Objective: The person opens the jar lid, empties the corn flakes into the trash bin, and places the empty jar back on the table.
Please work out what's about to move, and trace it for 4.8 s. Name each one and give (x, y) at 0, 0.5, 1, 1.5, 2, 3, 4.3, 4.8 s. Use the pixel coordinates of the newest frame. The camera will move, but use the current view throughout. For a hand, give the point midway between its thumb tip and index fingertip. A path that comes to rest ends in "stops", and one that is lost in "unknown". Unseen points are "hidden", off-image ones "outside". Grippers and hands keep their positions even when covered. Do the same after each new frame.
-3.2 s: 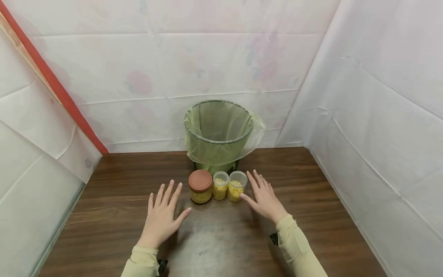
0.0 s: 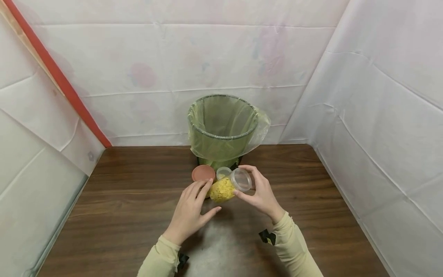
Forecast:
clear plastic jar of corn flakes: (228, 187) (222, 191) (218, 194) (218, 195) (217, 196) (215, 197) (216, 201) (215, 201)
clear plastic jar lid: (242, 179) (235, 183) (234, 184) (234, 185) (233, 185) (230, 187) stops
right hand: (231, 180) (225, 184) (221, 186) (222, 186) (220, 181) stops

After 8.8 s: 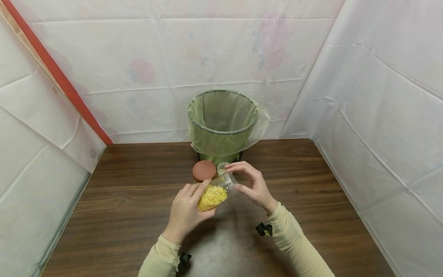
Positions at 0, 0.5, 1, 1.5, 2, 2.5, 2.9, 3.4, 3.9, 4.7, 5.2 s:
clear plastic jar lid: (232, 182) (231, 180) (229, 180) (229, 179) (230, 179) (229, 179) (228, 178) (228, 178) (229, 180) (229, 176) (238, 171)

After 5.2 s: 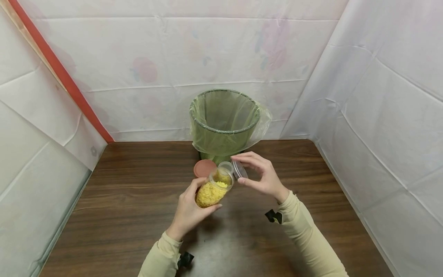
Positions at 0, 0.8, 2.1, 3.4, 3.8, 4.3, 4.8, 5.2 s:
clear plastic jar of corn flakes: (215, 188) (199, 184) (164, 185) (136, 189) (133, 190) stops
clear plastic jar lid: (239, 171) (254, 167) (266, 164) (267, 158) stops
left hand: (209, 194) (193, 188) (161, 187) (134, 191) (130, 193) stops
right hand: (230, 170) (246, 165) (256, 163) (257, 157) stops

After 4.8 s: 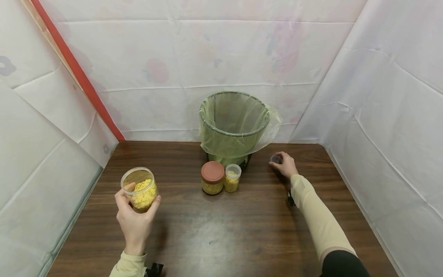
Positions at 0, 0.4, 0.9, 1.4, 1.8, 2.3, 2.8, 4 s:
clear plastic jar of corn flakes: (141, 190) (141, 190) (141, 190) (141, 190) (140, 191) (143, 188) (147, 187) (156, 170)
left hand: (139, 192) (139, 192) (139, 192) (139, 193) (139, 193) (141, 191) (144, 190) (154, 172)
right hand: (268, 159) (268, 158) (268, 159) (268, 160) (268, 158) (272, 157) (274, 155) (276, 148)

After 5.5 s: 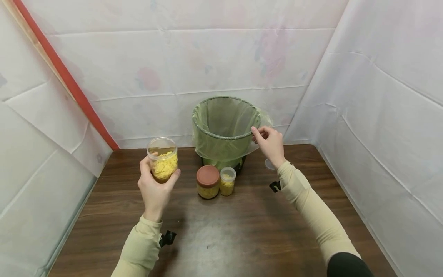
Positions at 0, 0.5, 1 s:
clear plastic jar of corn flakes: (163, 160) (170, 160) (174, 159)

